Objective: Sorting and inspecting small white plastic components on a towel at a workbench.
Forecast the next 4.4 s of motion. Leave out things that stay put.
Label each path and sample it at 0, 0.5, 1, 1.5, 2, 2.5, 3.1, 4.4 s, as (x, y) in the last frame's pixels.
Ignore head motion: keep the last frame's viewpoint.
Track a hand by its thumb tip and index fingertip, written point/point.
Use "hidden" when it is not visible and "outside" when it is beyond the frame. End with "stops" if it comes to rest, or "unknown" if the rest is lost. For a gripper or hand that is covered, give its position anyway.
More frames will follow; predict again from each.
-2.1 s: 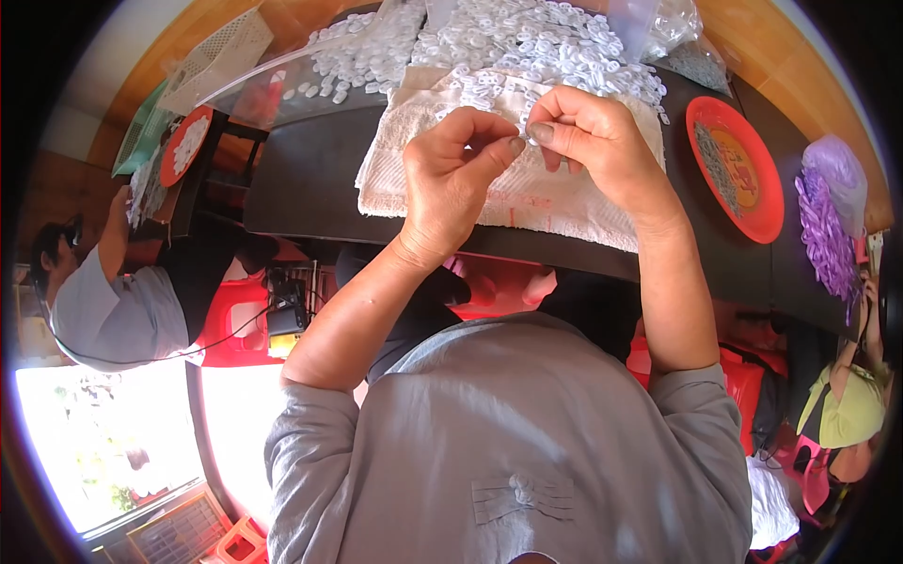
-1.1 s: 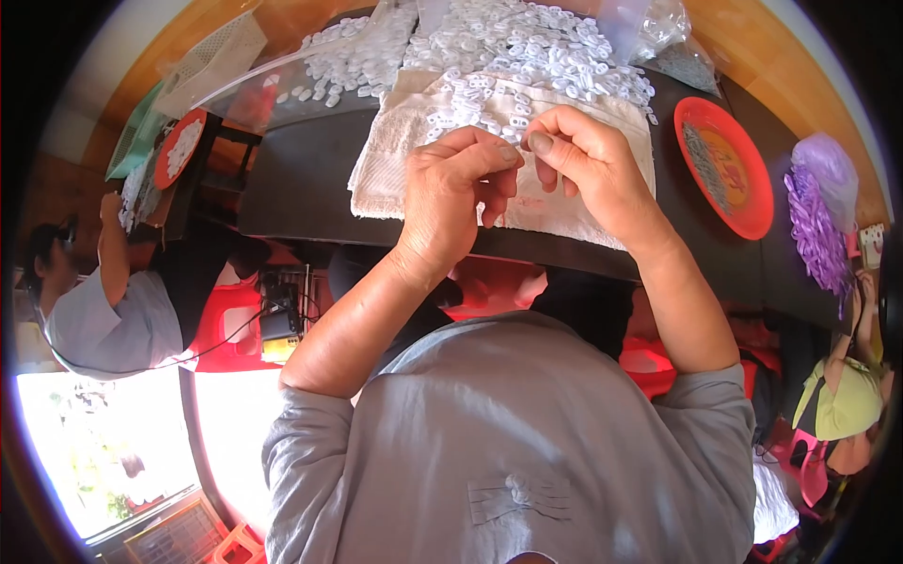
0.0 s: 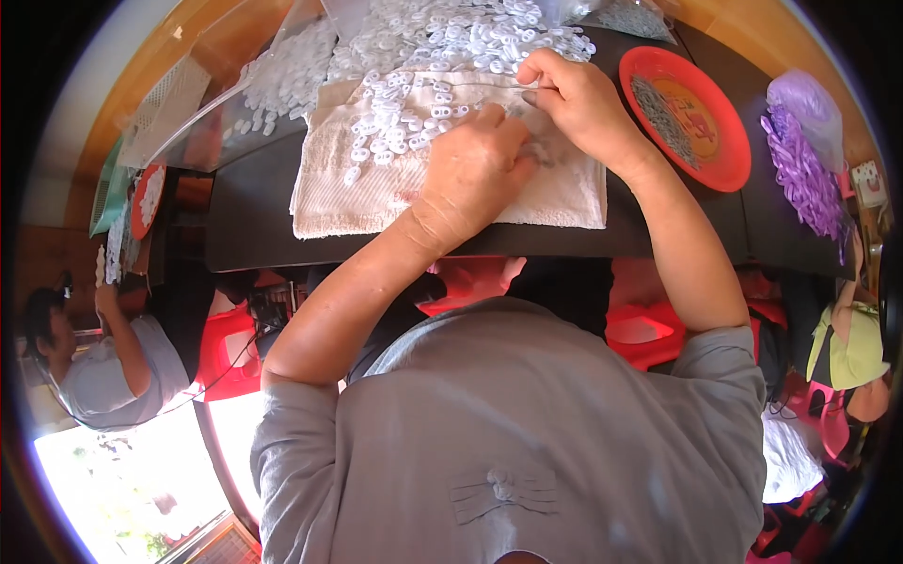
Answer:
small white plastic clip half: hidden hidden hidden hidden hidden hidden (437, 146) (406, 160)
left hand: (519, 154)/(520, 141) (548, 167)/(544, 155) (569, 177)/(563, 168) (473, 128)/(479, 139) (437, 76)/(435, 73) (446, 95)/(450, 100) (440, 149)/(427, 120) (397, 166)/(404, 167)
right hand: (544, 89)/(534, 80) (557, 83)/(554, 76) (565, 79)/(561, 71) (509, 135)/(494, 121) (491, 87)/(483, 87) (500, 83)/(490, 83) (443, 130)/(436, 124) (429, 155)/(424, 151)

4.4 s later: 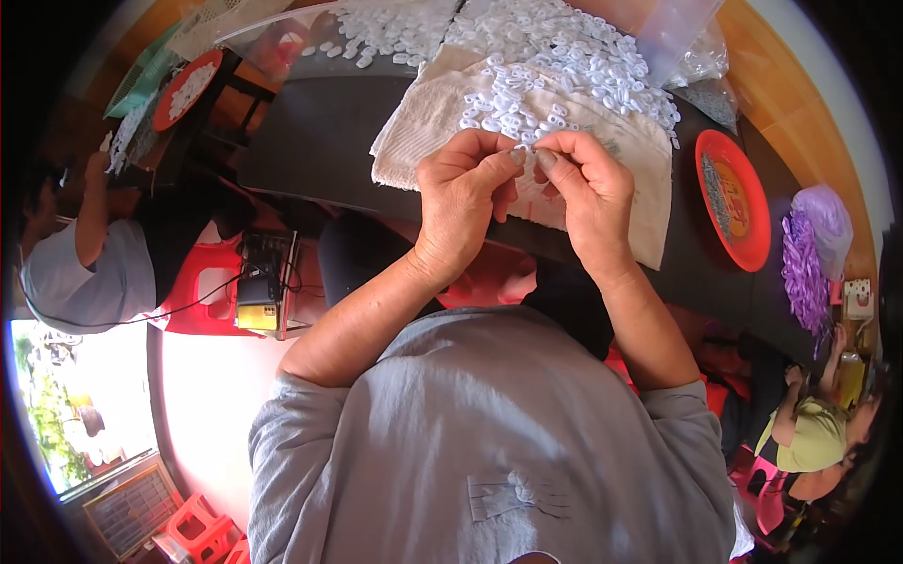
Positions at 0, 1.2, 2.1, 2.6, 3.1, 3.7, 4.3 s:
small white plastic clip half: (522, 149) (429, 134) (422, 129) (470, 120) (504, 90) (525, 120) (529, 126)
small white plastic clip half: hidden hidden hidden (514, 140) (531, 128) (552, 113) (540, 122)
left hand: (515, 152)/(516, 155) (431, 137)/(433, 139) (421, 130)/(423, 134) (461, 124)/(468, 126) (489, 97)/(498, 96) (519, 125)/(519, 127) (520, 132)/(522, 131)
right hand: (545, 154)/(540, 149) (499, 123)/(493, 122) (479, 140)/(474, 138) (523, 149)/(508, 136) (499, 170)/(492, 159) (560, 118)/(557, 113) (553, 126)/(548, 121)

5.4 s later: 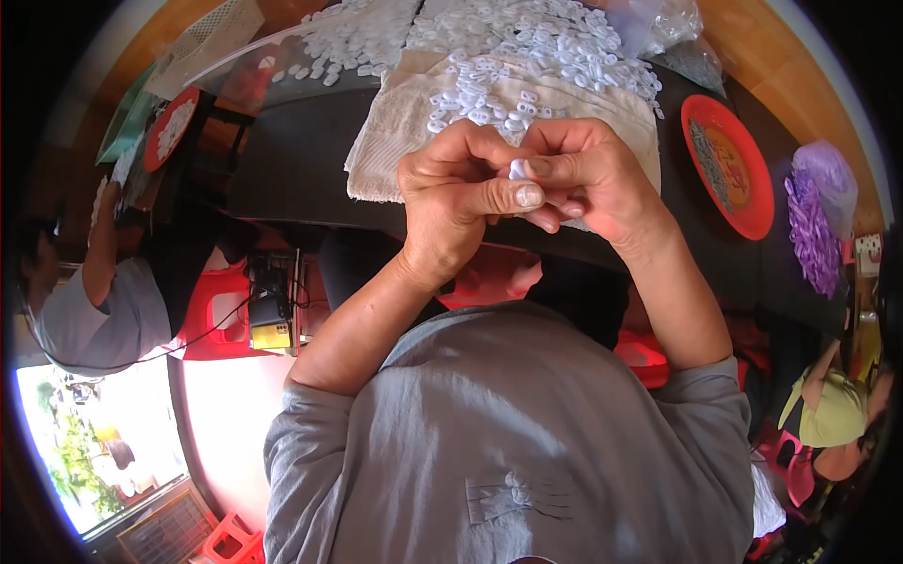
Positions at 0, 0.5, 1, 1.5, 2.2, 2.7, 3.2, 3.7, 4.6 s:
small white plastic clip half: hidden hidden hidden hidden (580, 83) hidden hidden hidden (524, 121)
left hand: (539, 186)/(520, 168) outside (485, 110)/(483, 96) (573, 111)/(565, 119) (570, 79)/(573, 91) (528, 117)/(527, 110) (533, 119)/(534, 114) (541, 104)/(539, 101) (516, 124)/(516, 125)
right hand: (528, 159)/(531, 176) (619, 99)/(612, 101) (632, 156)/(625, 148) (613, 127)/(613, 121) (595, 98)/(593, 92) (596, 96)/(600, 101) (590, 98)/(593, 104) (593, 95)/(593, 101) (546, 122)/(544, 125)

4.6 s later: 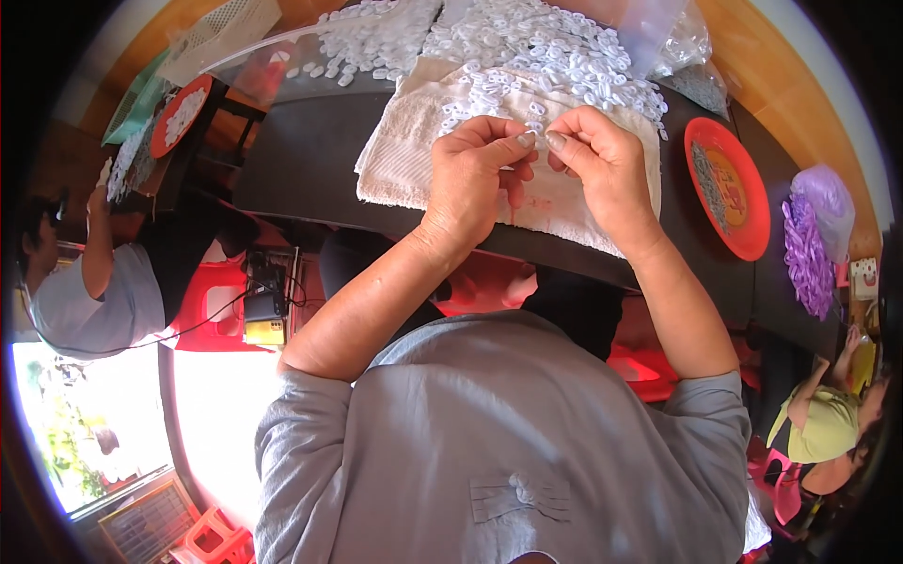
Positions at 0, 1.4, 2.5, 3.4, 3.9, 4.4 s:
small white plastic clip half: (533, 135) (529, 153) (536, 154) (530, 132) (528, 105) (517, 97)
small white plastic clip half: hidden hidden (507, 99) (553, 128) hidden hidden
left hand: (525, 138)/(525, 139) (528, 154)/(524, 157) (533, 156)/(531, 159) (523, 136)/(525, 141) (506, 108)/(517, 108) (498, 98)/(505, 99)
right hand: (554, 137)/(552, 140) (544, 151)/(541, 156) (518, 101)/(509, 93) (564, 132)/(553, 118) (537, 159)/(526, 151) (509, 172)/(507, 160)

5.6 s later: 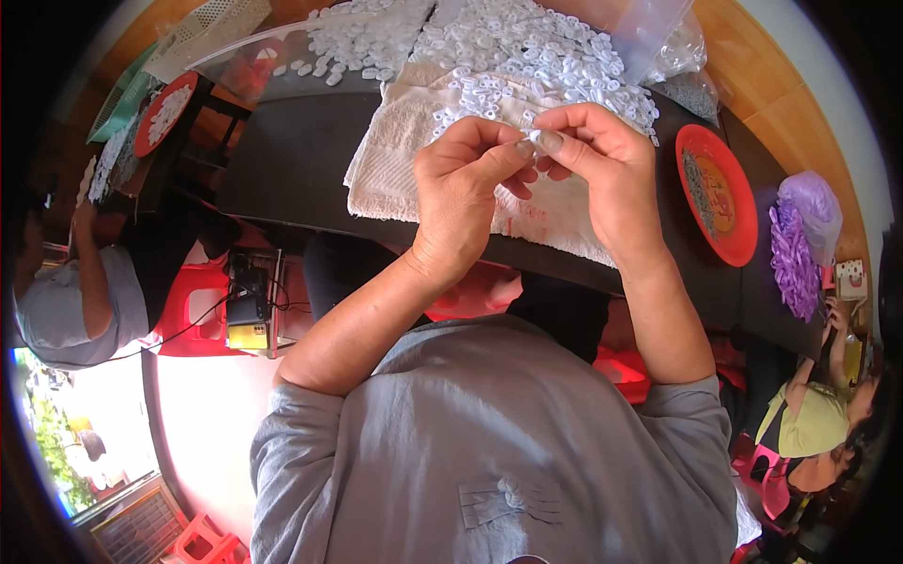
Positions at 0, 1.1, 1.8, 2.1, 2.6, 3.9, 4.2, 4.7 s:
small white plastic clip half: (528, 142) (537, 185) (513, 146) hidden hidden hidden hidden hidden
small white plastic clip half: (536, 135) (537, 177) (509, 141) hidden hidden hidden hidden hidden
small white plastic clip half: hidden hidden hidden hidden hidden (538, 133) (524, 139) (514, 150)
left hand: (522, 145)/(522, 144) (550, 201)/(540, 166) (509, 140)/(495, 131) outside (500, 156)/(500, 147) (531, 133)/(525, 133) (516, 142)/(514, 143) (509, 153)/(506, 152)
right hand: (552, 136)/(542, 128) (550, 165)/(544, 186) (561, 147)/(557, 165) (620, 160)/(613, 156) (606, 167)/(599, 159) (610, 158)/(608, 154) (560, 153)/(550, 149) (541, 155)/(530, 144)

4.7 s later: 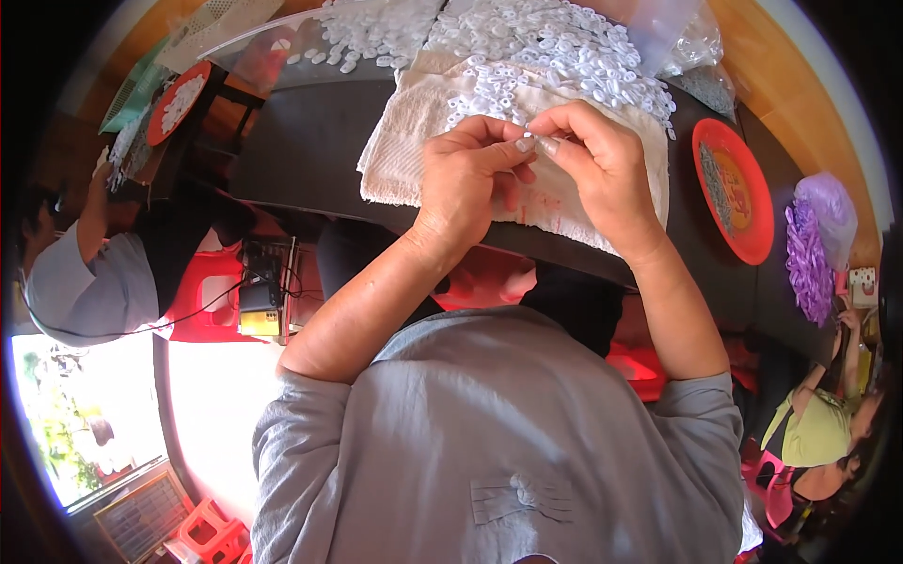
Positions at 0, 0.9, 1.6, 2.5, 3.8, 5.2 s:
right hand: (555, 143)/(544, 131) (564, 146)/(557, 138) (563, 149)/(559, 142) (561, 147)/(553, 131) (558, 149)/(540, 134) (552, 153)/(538, 145)

